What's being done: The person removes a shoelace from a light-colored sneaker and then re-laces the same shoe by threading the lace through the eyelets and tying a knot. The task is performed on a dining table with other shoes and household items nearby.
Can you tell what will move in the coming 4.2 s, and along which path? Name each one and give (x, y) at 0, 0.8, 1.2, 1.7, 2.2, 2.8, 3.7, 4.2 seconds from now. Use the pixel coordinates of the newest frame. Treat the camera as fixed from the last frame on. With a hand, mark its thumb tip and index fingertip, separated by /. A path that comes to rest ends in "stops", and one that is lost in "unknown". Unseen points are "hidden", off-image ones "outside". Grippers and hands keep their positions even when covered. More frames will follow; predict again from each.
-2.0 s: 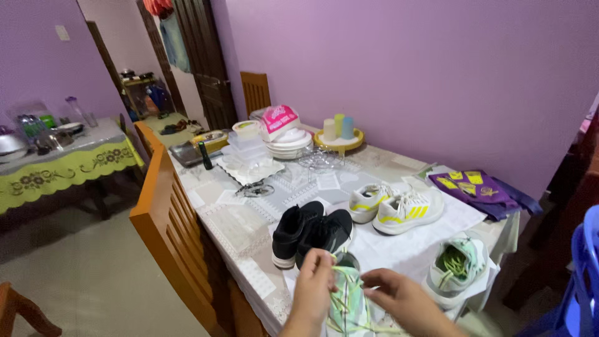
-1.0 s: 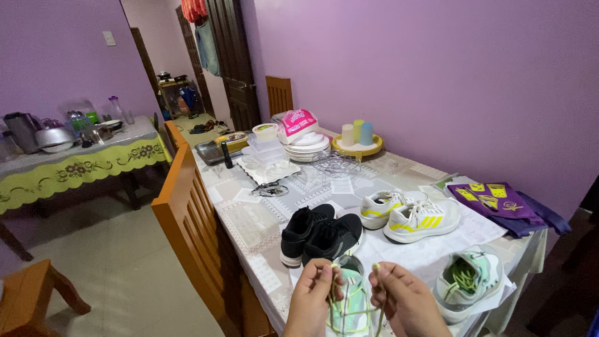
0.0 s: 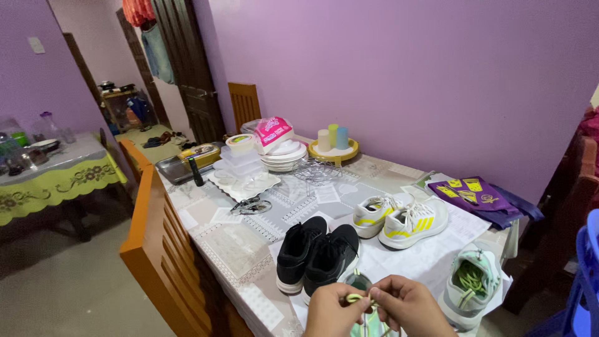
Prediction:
lime green shoelace: (363, 300) (376, 313) (374, 324) (364, 330) (362, 333) (363, 334) (365, 316) (372, 327)
left hand: (367, 301)/(365, 299) (371, 308)/(377, 317) (362, 315)/(370, 328) (350, 322)/(352, 329) (298, 334)/outside (281, 336)/outside (338, 291)/(353, 290) (368, 320)/(370, 310)
right hand: (374, 293)/(371, 295) (388, 307)/(385, 306) (375, 336)/(380, 321) (380, 333)/(383, 330) (422, 330)/outside (435, 324)/(443, 333) (374, 293)/(372, 300) (362, 302)/(364, 309)

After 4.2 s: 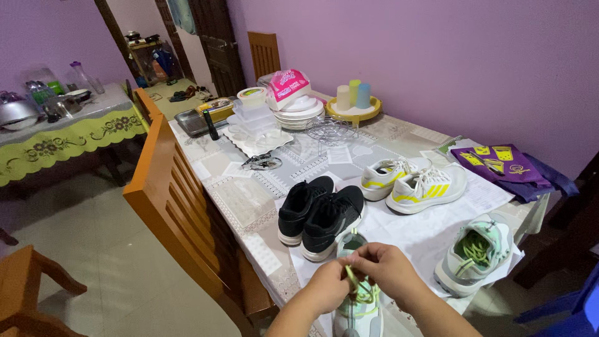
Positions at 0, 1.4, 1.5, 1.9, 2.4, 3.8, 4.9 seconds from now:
mint and gray sneaker: (358, 295) (358, 295) (358, 295) (358, 295) (358, 295) (358, 295) (354, 280)
left hand: (356, 277)/(360, 269) (345, 284)/(351, 277) (339, 275)/(344, 273) (345, 272)/(348, 282) (316, 274)/(315, 280) (334, 275)/(326, 262) (335, 288)/(345, 276)
right hand: (350, 261)/(352, 267) (355, 262)/(352, 267) (360, 272)/(359, 261) (351, 308)/(354, 287) (402, 285)/(402, 295) (382, 271)/(384, 263) (359, 309)/(349, 281)

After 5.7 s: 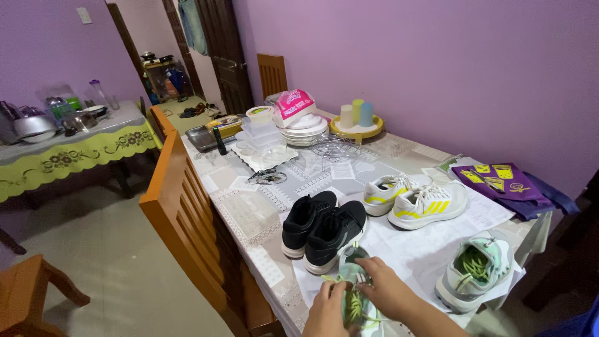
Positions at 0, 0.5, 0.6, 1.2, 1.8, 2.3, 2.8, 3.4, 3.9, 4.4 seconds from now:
mint and gray sneaker: (357, 292) (369, 286) (379, 279) (408, 242) (388, 223) (379, 232) (383, 238) (381, 233) (380, 239) (382, 238)
mint and gray sneaker: (475, 271) (475, 271) (475, 271) (475, 271) (475, 271) (475, 271) (475, 271) (475, 271) (461, 241) (363, 269)
black sneaker with white sole: (335, 235) (335, 235) (335, 235) (335, 235) (346, 205) (344, 211) (340, 209) (334, 229) stops
left hand: (357, 330)/(346, 281) (355, 279)/(346, 258) (362, 269)/(356, 254) (368, 226)/(360, 204) (354, 223)/(346, 205) (339, 240)/(334, 217) (347, 237)/(341, 217) (378, 254)/(373, 238) (383, 274)/(379, 264) (341, 252)/(332, 247)
right hand: (361, 287)/(355, 261) (374, 259)/(379, 254) (388, 249)/(393, 248) (428, 221)/(433, 226) (404, 206)/(405, 209) (400, 233)/(397, 238) (387, 240)/(384, 240) (437, 257)/(452, 243) (434, 282)/(440, 268) (384, 317)/(381, 317)

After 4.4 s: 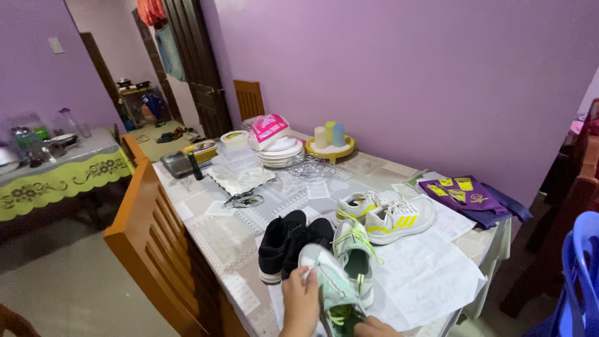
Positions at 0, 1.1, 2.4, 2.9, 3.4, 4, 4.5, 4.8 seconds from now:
mint and gray sneaker: (331, 290) outside (327, 327) stops
lime green shoelace: (344, 318) (366, 334) (366, 284) (346, 279) (361, 267) (351, 273) (363, 271) (350, 274)
left hand: (314, 274)/(305, 269) outside/(340, 319) (362, 291)/(369, 269) (319, 272)/(318, 278) (282, 258)/(287, 263) (346, 270)/(349, 272) (311, 267)/(316, 273) (337, 281)/(344, 281)
right hand: outside (379, 334)/(366, 330) (367, 261)/(369, 262) (417, 257)/(412, 255) (458, 279)/(466, 283) (355, 284)/(351, 280) (441, 264)/(446, 252) (346, 286)/(339, 280)

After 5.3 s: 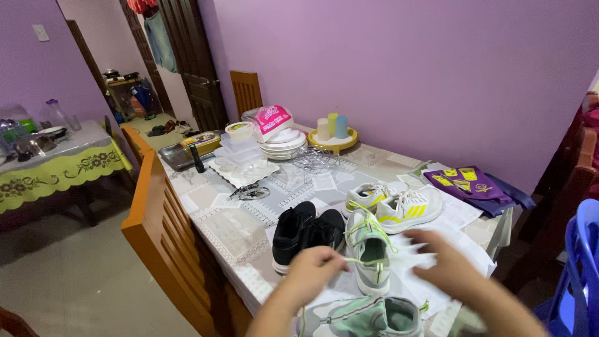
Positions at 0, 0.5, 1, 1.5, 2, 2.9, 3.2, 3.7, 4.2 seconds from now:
mint and gray sneaker: (365, 318) (365, 318) (365, 318) (360, 316) (346, 311) (353, 323) (357, 323) (356, 317) (353, 309)
lime green shoelace: (360, 263) (394, 248) (365, 280) (351, 294) (332, 305) (330, 308) (332, 301) (328, 304) (327, 314)
left hand: (343, 262)/(346, 268) (334, 263)/(338, 273) (344, 282)/(346, 292) (330, 328)/(326, 310) (324, 329)/(321, 315) (328, 321)/(322, 313) (327, 320)/(323, 312) (330, 318)/(323, 312) (329, 325)/(320, 319)
right hand: (412, 268)/(404, 233) (450, 240)/(453, 237) (386, 278)/(386, 284) (357, 284)/(360, 284) (337, 298)/(337, 295) (336, 304)/(336, 302) (336, 307)/(334, 303) (334, 306)/(332, 303) (333, 310)/(328, 307)

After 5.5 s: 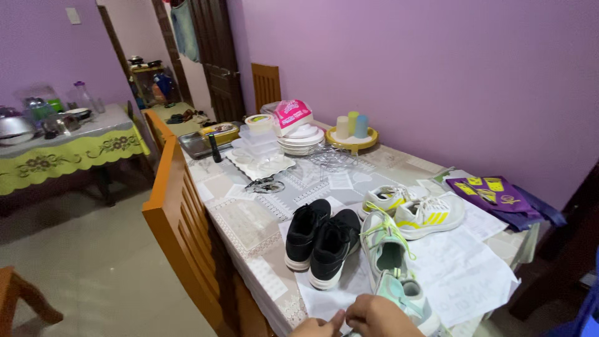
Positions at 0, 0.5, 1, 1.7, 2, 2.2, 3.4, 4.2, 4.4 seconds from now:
mint and gray sneaker: (401, 301) (376, 330) (384, 326) (353, 309) (283, 312) (306, 301) (379, 330) (372, 335) (367, 332)
lime green shoelace: (348, 332) (367, 300) (388, 306) (407, 312) (483, 300) (424, 332) (457, 307) (445, 300) (447, 301)
left hand: (341, 312)/(333, 335) (370, 316)/(358, 298) (376, 313)/(359, 289) (341, 298)/(335, 285) (297, 314)/(294, 295) (313, 295)/(308, 276) (403, 334)/(391, 290) outside outside
right hand: (353, 327)/(350, 318) (374, 288)/(371, 288) (393, 293)/(386, 294) (446, 280)/(435, 284) (598, 231)/(588, 235) (490, 261)/(479, 247) (465, 301)/(478, 306) (453, 290)/(460, 290) (458, 292)/(467, 296)

